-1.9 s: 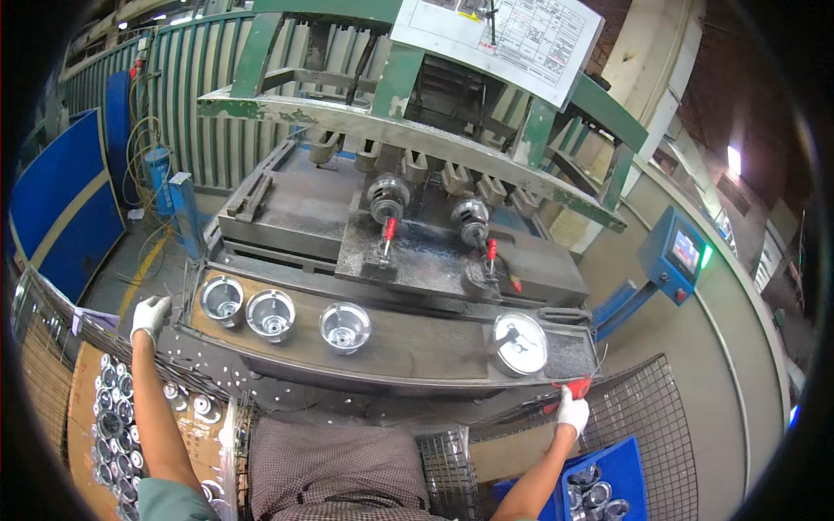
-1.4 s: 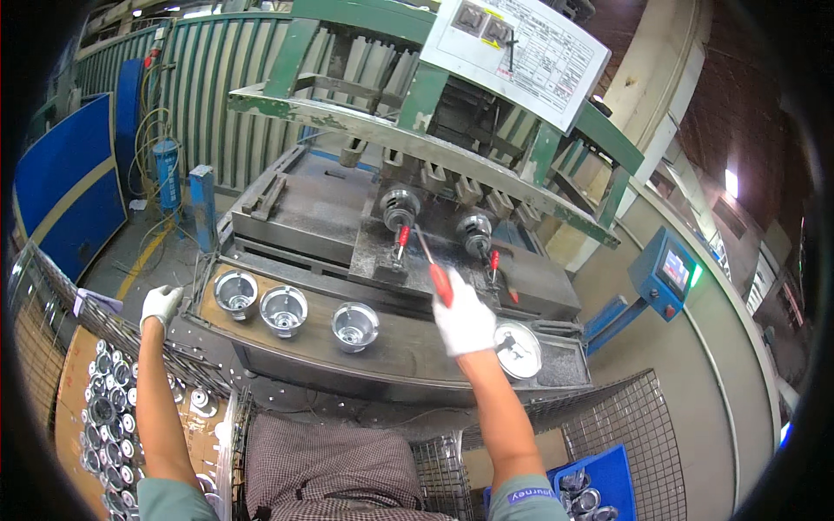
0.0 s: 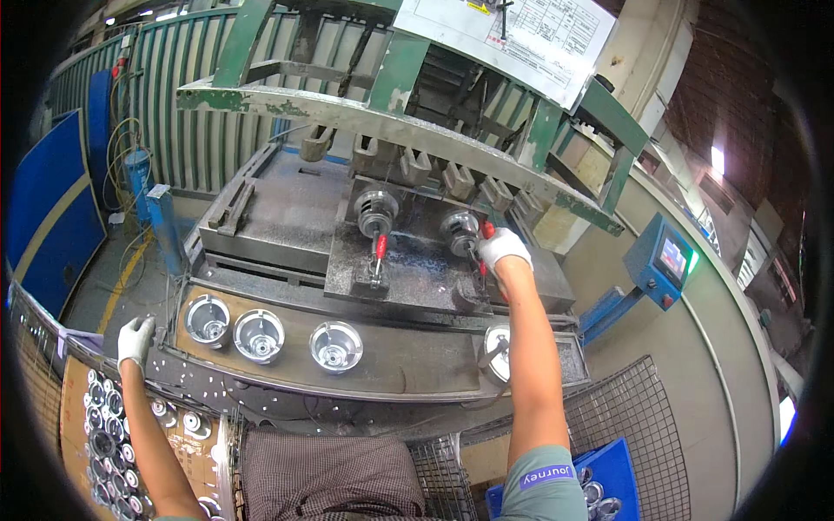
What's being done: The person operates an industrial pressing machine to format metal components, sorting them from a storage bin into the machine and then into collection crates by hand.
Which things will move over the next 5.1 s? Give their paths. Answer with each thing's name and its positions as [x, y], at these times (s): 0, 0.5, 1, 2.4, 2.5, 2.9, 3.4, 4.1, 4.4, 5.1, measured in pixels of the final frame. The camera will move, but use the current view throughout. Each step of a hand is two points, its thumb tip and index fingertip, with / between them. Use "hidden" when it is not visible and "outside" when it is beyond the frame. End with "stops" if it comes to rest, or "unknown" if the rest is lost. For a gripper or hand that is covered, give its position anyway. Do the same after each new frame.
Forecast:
red air blow gun: [489, 231] [373, 201] [570, 331] [546, 406] stops
cup-shaped metal casting: [377, 208] [377, 208] [377, 208] [331, 190] [357, 234] [407, 351] [401, 358] stops
cup-shaped metal casting: [460, 231] [460, 231] [460, 231] [427, 224] [470, 250] [440, 353] stops
cup-shaped metal casting: [258, 336] [258, 336] [258, 336] [258, 336] [258, 336] [258, 336] [318, 354] [312, 377] [461, 320] [443, 301]
cup-shaped metal casting: [336, 346] [336, 346] [336, 346] [336, 346] [336, 346] [336, 346] [336, 346] [409, 215] stops
left hand: [149, 319]/[151, 326] [154, 321]/[151, 324] [124, 297]/[116, 289] [328, 210]/[311, 170] [352, 259]/[339, 201] [407, 363]/[422, 337] [329, 362]/[340, 358] [297, 399]/[308, 361] [445, 360]/[462, 348] [453, 337]/[421, 261]
right hand: [485, 238]/[493, 241] [373, 216]/[384, 215] [553, 334]/[560, 329] [424, 224]/[443, 229] [474, 236]/[476, 242] [438, 363]/[441, 331] [380, 420]/[407, 382] [389, 224]/[402, 212] [431, 224]/[419, 225] [467, 320]/[476, 297]

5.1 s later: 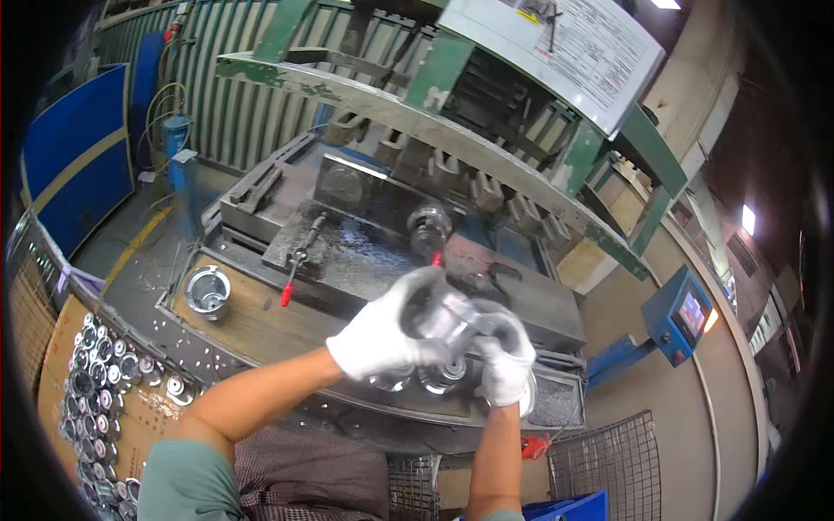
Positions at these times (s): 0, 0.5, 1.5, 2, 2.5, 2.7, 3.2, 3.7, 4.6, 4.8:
cup-shaped metal casting: [391, 376] [391, 376] [391, 376] [361, 371] [294, 402] [299, 407] [329, 445] [349, 455] outside outside
cup-shaped metal casting: [443, 374] [443, 374] [443, 374] [443, 374] [431, 373] [416, 418] [418, 486] outside hidden hidden
cup-shaped metal casting: [446, 319] [328, 178] [342, 191] stops
left hand: [447, 358]/[432, 273] [336, 210]/[305, 167] [369, 404]/[370, 386] [366, 358]/[363, 345] [264, 384]/[313, 405] [269, 386]/[316, 406] [305, 425]/[335, 447] [328, 432]/[352, 452] [378, 500]/[392, 512] [368, 493]/[382, 503]
right hand: [468, 343]/[482, 321] [283, 327]/[297, 268] [383, 415]/[390, 404] [435, 450]/[462, 428] [435, 381]/[438, 351] [421, 444]/[442, 404] [449, 494]/[427, 479] outside outside/[398, 519] outside

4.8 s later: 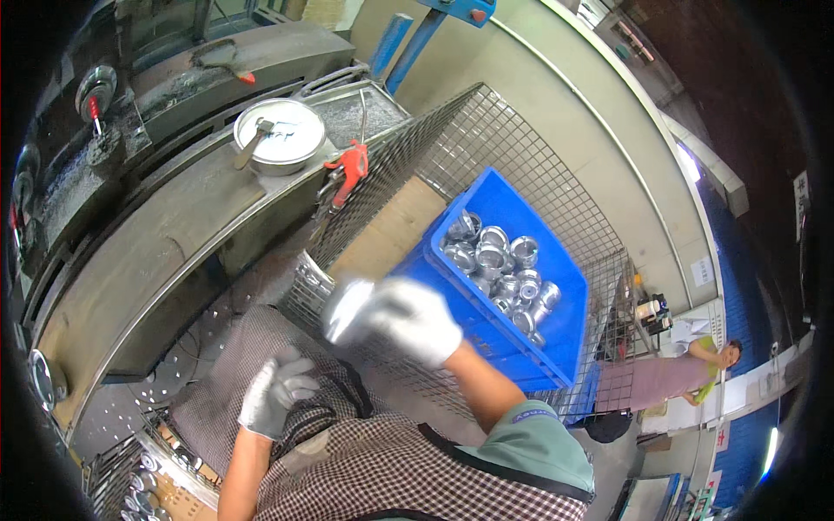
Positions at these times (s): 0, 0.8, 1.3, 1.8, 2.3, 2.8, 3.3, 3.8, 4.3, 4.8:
cup-shaped metal casting: hidden hidden hidden hidden hidden hidden outside [103, 465] [69, 334] [66, 343]
cup-shaped metal casting: hidden hidden hidden outside outside outside outside [130, 442] [89, 282] [87, 290]
left hand: [267, 361]/[293, 352] [255, 355]/[272, 355] [155, 450]/[155, 444] outside outside outside outside [134, 469]/[120, 452] [80, 369]/[77, 353] [83, 377]/[65, 355]
right hand: [377, 317]/[374, 306] [499, 219]/[497, 214] [240, 296]/[255, 286] [246, 325]/[255, 311] [247, 354]/[248, 347] [269, 349]/[270, 339] [264, 369]/[263, 356] [166, 472]/[125, 453] [115, 315]/[99, 289] [234, 174]/[279, 136]

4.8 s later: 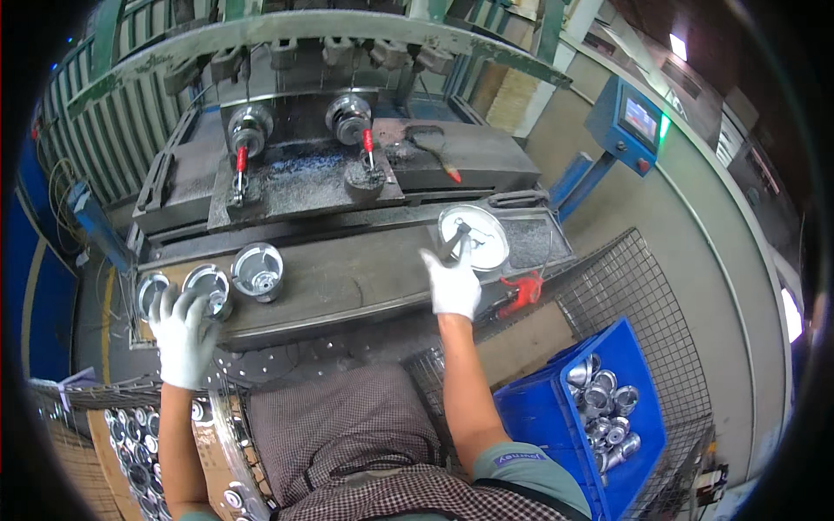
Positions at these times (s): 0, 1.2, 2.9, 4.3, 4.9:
small brush: [453, 241] [449, 109] [463, 245] stops
left hand: [206, 325]/[202, 301] [126, 337]/[121, 342] [103, 326]/[102, 327] [126, 328]/[124, 333] [127, 331]/[120, 332]
right hand: [429, 256]/[472, 240] [473, 121]/[472, 119] [518, 234]/[527, 221] [543, 239]/[540, 235] [559, 254]/[565, 248]

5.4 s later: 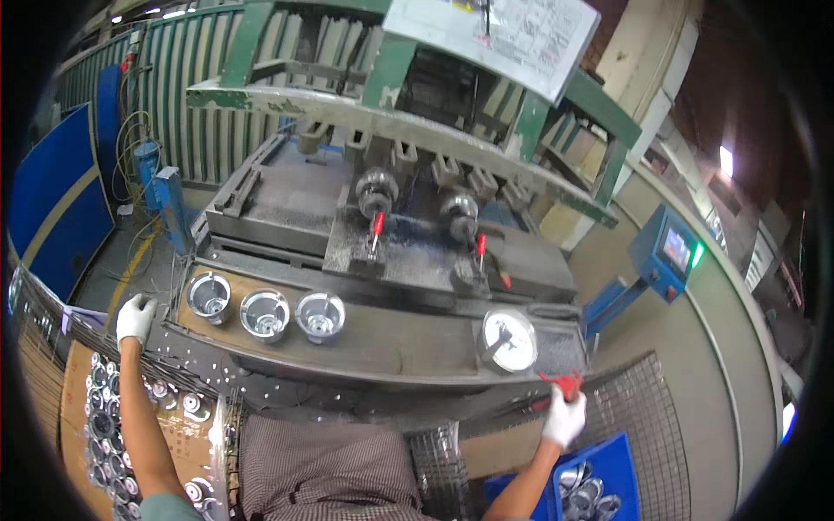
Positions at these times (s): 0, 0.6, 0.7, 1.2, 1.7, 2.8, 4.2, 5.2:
red air blow gun: [567, 387] [405, 249] [411, 244] [514, 240] [482, 217] [566, 320] [543, 393] [543, 393]
cup-shaped metal casting: [377, 190] [377, 190] [377, 190] [377, 190] [377, 190] [377, 190] [270, 171] [379, 315]
cup-shaped metal casting: [459, 212] [459, 212] [459, 212] [459, 212] [459, 212] [459, 212] [408, 203] [423, 332]
left hand: [153, 302]/[151, 303] [158, 306]/[151, 305] [158, 306]/[151, 304] [157, 308]/[152, 309] [158, 311]/[152, 312] [149, 282]/[141, 273] [286, 185]/[250, 160] [287, 330]/[302, 313]
right hand: [553, 393]/[567, 394] [414, 266]/[423, 261] [423, 259]/[432, 256] [505, 251]/[514, 254] [475, 225]/[482, 230] [542, 324]/[553, 311] [402, 203]/[418, 210] [424, 342]/[423, 311]

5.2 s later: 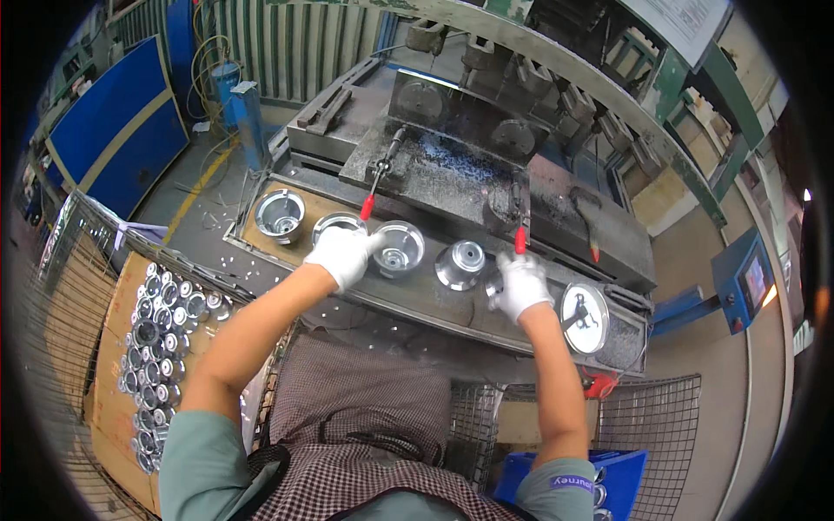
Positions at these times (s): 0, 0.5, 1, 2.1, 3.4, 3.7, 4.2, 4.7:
cup-shaped metal casting: [338, 232] [445, 282] [467, 256] [560, 226] [423, 104] [416, 101] stops
cup-shaped metal casting: [396, 247] [570, 275] [514, 139] stops
left hand: [360, 259]/[380, 243] [431, 300]/[431, 256] [454, 304]/[453, 265] [555, 263]/[552, 184] [341, 235]/[335, 210] [230, 238]/[228, 227] [228, 239]/[228, 231] [439, 300]/[447, 268]
right hand: [501, 297]/[508, 265] [538, 272]/[587, 265] [503, 133]/[539, 139] [558, 245]/[572, 226] [375, 103]/[392, 98] [371, 107]/[381, 97] [409, 306]/[421, 291] [458, 387]/[485, 367]

